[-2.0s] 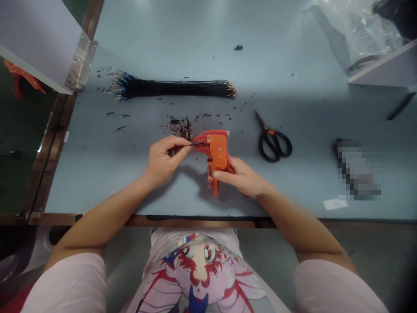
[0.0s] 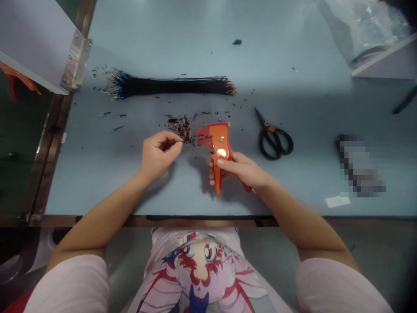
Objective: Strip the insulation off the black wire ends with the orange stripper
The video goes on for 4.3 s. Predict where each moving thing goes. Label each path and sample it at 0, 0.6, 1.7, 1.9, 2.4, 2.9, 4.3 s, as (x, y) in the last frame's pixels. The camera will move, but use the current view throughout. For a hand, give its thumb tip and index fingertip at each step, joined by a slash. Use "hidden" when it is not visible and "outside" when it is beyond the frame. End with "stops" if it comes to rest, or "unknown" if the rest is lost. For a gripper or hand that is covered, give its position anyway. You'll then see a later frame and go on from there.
orange wire stripper: (221, 150) (216, 154) (221, 151) (237, 139) (217, 152) (216, 156) (217, 151)
short black wire: (183, 143) (188, 146) (183, 146) (172, 131) (188, 142) (188, 145) (187, 141)
left hand: (181, 144)/(182, 143) (186, 148)/(186, 149) (179, 146)/(180, 148) (168, 133)/(168, 133) (186, 143)/(186, 144) (187, 146)/(187, 148) (186, 141)/(183, 141)
right hand: (214, 162)/(212, 166) (208, 168)/(209, 176) (221, 147)/(221, 161) (231, 139)/(227, 150) (210, 167)/(207, 170) (208, 170)/(207, 176) (215, 161)/(207, 165)

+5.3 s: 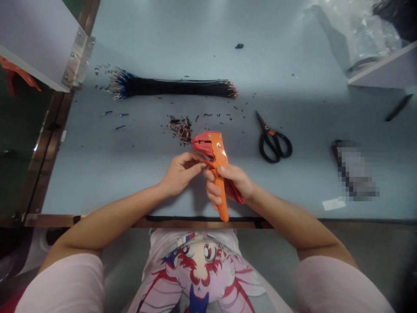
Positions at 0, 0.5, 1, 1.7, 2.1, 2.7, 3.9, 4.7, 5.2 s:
short black wire: (205, 163) (204, 162) (199, 158) (200, 155) (202, 159) stops
left hand: (209, 165)/(206, 163) (209, 164)/(205, 161) (204, 158)/(200, 159) (201, 157)/(202, 155) (205, 160)/(201, 158) stops
right hand: (217, 166)/(213, 179) (215, 164)/(214, 177) (210, 157)/(210, 172) (215, 163)/(210, 169) (216, 165)/(208, 173) (212, 159)/(211, 174) (220, 170)/(208, 174) (213, 165)/(207, 176) (213, 163)/(207, 176)

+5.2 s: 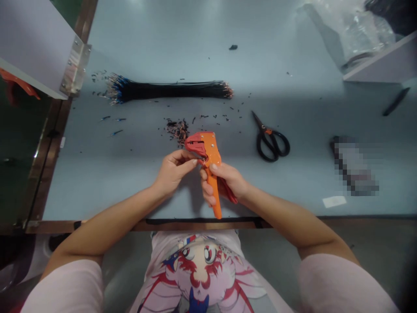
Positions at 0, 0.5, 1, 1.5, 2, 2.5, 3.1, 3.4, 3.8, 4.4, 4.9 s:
orange wire stripper: (212, 160) (214, 157) (212, 160) (233, 140) (225, 143) (206, 130) (213, 152) (211, 155) stops
short black wire: (198, 161) (198, 161) (197, 162) (190, 150) (185, 146) (171, 133) (175, 138) (180, 142) (183, 146) stops
left hand: (200, 161)/(195, 161) (202, 162)/(198, 161) (200, 163)/(199, 158) (189, 150)/(185, 151) (185, 147)/(183, 145) (171, 135)/(168, 134) (174, 140)/(176, 138) (178, 144)/(181, 143) (181, 148)/(184, 149) (181, 149)/(183, 150) (180, 150)/(182, 153)
right hand: (209, 165)/(204, 178) (211, 161)/(209, 176) (210, 166)/(204, 178) (225, 142)/(223, 155) (216, 162)/(220, 162) (201, 145)/(197, 138) (203, 174)/(203, 167) (201, 176)/(202, 170) (201, 172)/(205, 180) (203, 176)/(204, 180) (203, 170)/(211, 186)

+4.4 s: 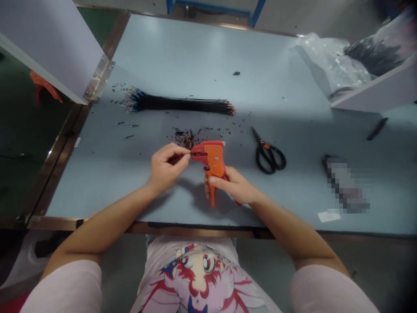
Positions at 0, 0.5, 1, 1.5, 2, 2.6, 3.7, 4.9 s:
orange wire stripper: (216, 166) (217, 164) (234, 147) (216, 162) (216, 164) (238, 144) (215, 163) (217, 159)
short black wire: (190, 154) (190, 154) (183, 147) (191, 151) (190, 153) (182, 148) (190, 153) (192, 151)
left hand: (189, 155)/(191, 156) (188, 156)/(190, 159) (182, 148)/(182, 148) (189, 153)/(189, 154) (189, 155)/(190, 157) (182, 150)/(182, 152) (187, 155)/(189, 157) (190, 153)/(190, 155)
right hand: (208, 180)/(208, 186) (209, 176)/(214, 191) (225, 154)/(222, 161) (209, 176)/(208, 177) (206, 176)/(209, 181) (228, 147)/(226, 158) (205, 175)/(209, 182) (212, 170)/(206, 171)

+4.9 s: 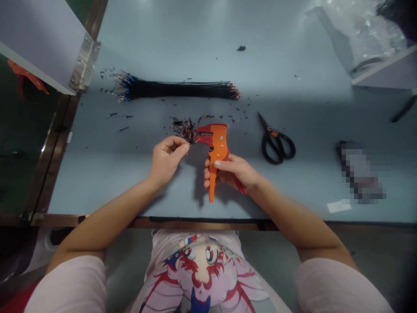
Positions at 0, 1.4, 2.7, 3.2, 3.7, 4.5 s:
short black wire: (190, 143) (200, 160) (190, 142) stops
left hand: (188, 145)/(188, 148) (207, 159)/(204, 158) (188, 145)/(190, 144) (189, 146)/(189, 146) stops
right hand: (213, 163)/(207, 165) (210, 162)/(211, 175) (208, 168)/(208, 168) (209, 171)/(212, 175) (209, 161)/(214, 174) (210, 170)/(209, 171)

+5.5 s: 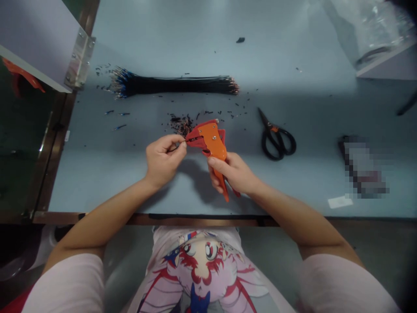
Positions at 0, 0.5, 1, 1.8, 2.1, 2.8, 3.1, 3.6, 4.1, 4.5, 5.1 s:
orange wire stripper: (218, 150) (223, 143) (214, 153) (218, 148) (223, 142) (215, 151) (215, 152) (216, 149) (217, 147) (214, 151) (216, 153)
short black wire: (186, 141) (180, 135) (187, 140) (186, 138) (179, 131) (188, 139) (187, 140) (186, 138) (180, 132) (189, 140) (200, 151)
left hand: (184, 145)/(186, 147) (178, 135)/(179, 135) (185, 144)/(186, 145) (182, 142)/(184, 143) (177, 132)/(178, 130) (186, 143)/(188, 143) (185, 144)/(188, 146) (183, 143)/(186, 145) (179, 136)/(180, 132) (190, 141)/(188, 139) (201, 151)/(199, 154)
right hand: (205, 162)/(213, 174) (215, 155)/(214, 159) (206, 171)/(205, 173) (210, 150)/(214, 163) (217, 154)/(218, 154) (206, 168)/(205, 170) (205, 167)/(206, 174) (205, 157)/(209, 167) (209, 159)/(208, 159) (211, 162)/(203, 164) (214, 166)/(206, 166)

